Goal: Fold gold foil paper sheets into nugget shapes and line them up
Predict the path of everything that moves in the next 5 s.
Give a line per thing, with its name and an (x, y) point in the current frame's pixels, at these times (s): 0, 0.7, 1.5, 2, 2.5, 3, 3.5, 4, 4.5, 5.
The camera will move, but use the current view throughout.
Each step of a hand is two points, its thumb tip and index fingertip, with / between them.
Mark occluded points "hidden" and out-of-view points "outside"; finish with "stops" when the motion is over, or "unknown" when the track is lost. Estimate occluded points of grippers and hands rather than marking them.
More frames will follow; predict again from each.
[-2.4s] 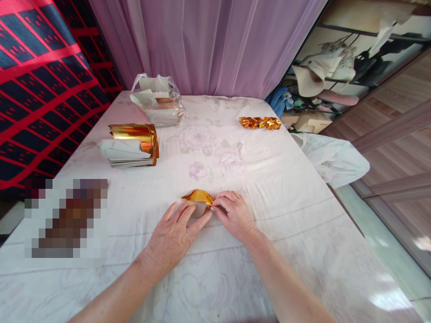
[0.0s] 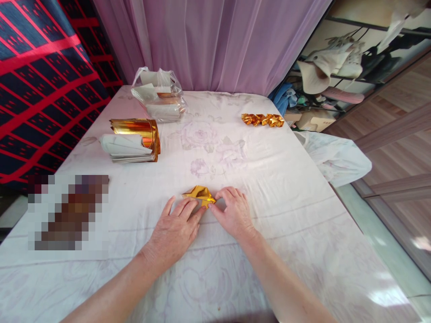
left hand: (198, 221)/(205, 207) (198, 221)/(205, 208) (195, 222)/(202, 215) (189, 219)/(197, 218) (178, 208)/(188, 196) (182, 209)/(190, 200) (182, 206)/(190, 203) (184, 206)/(190, 206) (186, 207)/(188, 209) (191, 211)/(192, 210)
right hand: (212, 202)/(215, 200) (214, 202)/(215, 200) (212, 202)/(215, 200) (212, 203)/(210, 196) (209, 207)/(207, 201) (211, 206)/(208, 197) (209, 206)/(204, 198) (211, 205)/(205, 203) (212, 204)/(209, 205) (212, 203)/(209, 204)

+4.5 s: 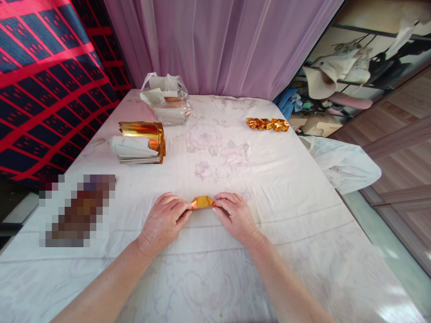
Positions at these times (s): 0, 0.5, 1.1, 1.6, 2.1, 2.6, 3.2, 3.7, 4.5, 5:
left hand: (190, 209)/(191, 211) (194, 214)/(195, 213) (193, 209)/(189, 214) (191, 208)/(186, 214) (187, 208)/(195, 204) (186, 210)/(198, 202) (188, 208)/(190, 210) (194, 216)/(200, 212) (184, 221)/(195, 213) (188, 220)/(197, 210)
right hand: (215, 207)/(212, 207) (215, 206)/(213, 207) (215, 204)/(214, 207) (213, 202)/(216, 207) (215, 201)/(212, 202) (213, 203)/(204, 198) (216, 206)/(207, 200) (216, 201)/(206, 198) (200, 198)/(200, 198) (204, 192)/(203, 194)

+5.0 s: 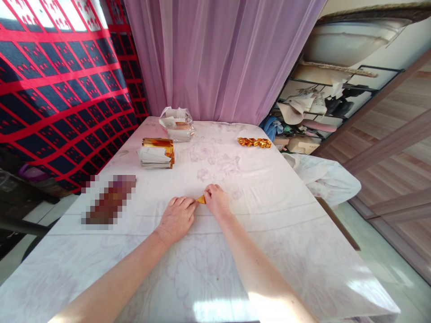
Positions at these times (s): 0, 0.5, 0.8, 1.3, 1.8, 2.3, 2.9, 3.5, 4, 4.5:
gold foil paper piece: (201, 200) (201, 200) (206, 198) (212, 199) (212, 205) (213, 202) (213, 203) (210, 200) (208, 193) (208, 192)
left hand: (192, 211)/(199, 204) (192, 211)/(198, 205) (192, 212)/(199, 205) (211, 216)/(215, 212) (211, 212)/(212, 199) (212, 213)/(212, 200) (212, 213)/(213, 199) (211, 210)/(208, 199) (201, 198)/(204, 195) (199, 193)/(201, 194)
right hand: (205, 192)/(204, 193) (207, 191)/(204, 192) (212, 207)/(209, 204) (218, 202)/(212, 198) (213, 192)/(217, 196) (223, 189)/(221, 189) (213, 191)/(216, 186) (222, 195)/(212, 191) (217, 193)/(212, 191) (215, 196)/(211, 193)

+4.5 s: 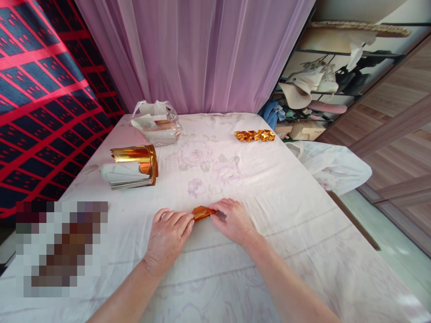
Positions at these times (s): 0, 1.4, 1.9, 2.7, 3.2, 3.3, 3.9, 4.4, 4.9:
left hand: (192, 219)/(194, 218) (184, 216)/(185, 217) (184, 214)/(182, 221) (184, 215)/(182, 222) (185, 216)/(183, 222) (185, 215)/(183, 223) (185, 216)/(184, 224) stops
right hand: (213, 214)/(208, 211) (212, 209)/(207, 207) (210, 210)/(207, 210) (210, 212)/(210, 220) (210, 212)/(211, 221) (210, 213)/(210, 222) (211, 213)/(212, 221) stops

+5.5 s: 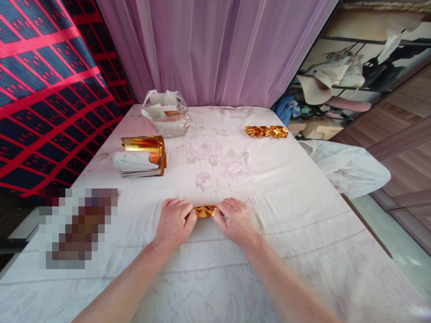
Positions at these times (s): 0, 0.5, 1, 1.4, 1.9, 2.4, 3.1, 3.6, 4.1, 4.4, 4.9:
gold foil paper piece: (205, 212) (206, 210) (207, 211) (206, 211) (205, 212) (207, 201) (207, 203) (206, 203) (215, 189) (231, 168) (238, 147)
left hand: (192, 208)/(188, 221) (193, 207)/(188, 221) (194, 210)/(189, 223) (193, 207)/(191, 222) (194, 208)/(192, 221) (196, 207)/(196, 204) (193, 206)/(193, 210) (193, 205)/(193, 211) (194, 205)/(193, 205) (182, 195)/(183, 203) (170, 187)/(174, 194)
right hand: (219, 206)/(220, 218) (220, 204)/(222, 217) (221, 205)/(222, 218) (220, 206)/(221, 218) (221, 207)/(220, 218) (221, 201)/(219, 204) (224, 206)/(223, 209) (221, 206)/(220, 211) (230, 195)/(229, 201) (243, 176)/(242, 182) (246, 153)/(243, 158)

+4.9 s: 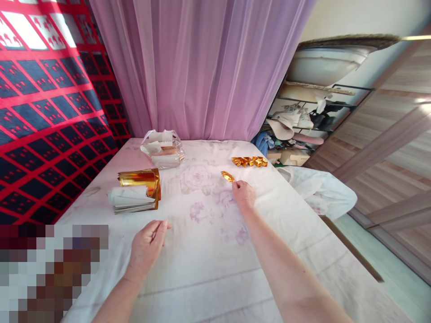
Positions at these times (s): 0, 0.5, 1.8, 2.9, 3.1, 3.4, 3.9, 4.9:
gold foil paper piece: (228, 177) (225, 178) (193, 233) stops
left hand: (166, 222)/(169, 230) (168, 223)/(171, 232) (178, 234)/(180, 238) (179, 234)/(181, 243) (182, 235)/(184, 242) (183, 235)/(183, 245) stops
right hand: (235, 183)/(233, 187) (232, 181)/(231, 185) (206, 228)/(204, 236) (206, 229)/(208, 243) stops

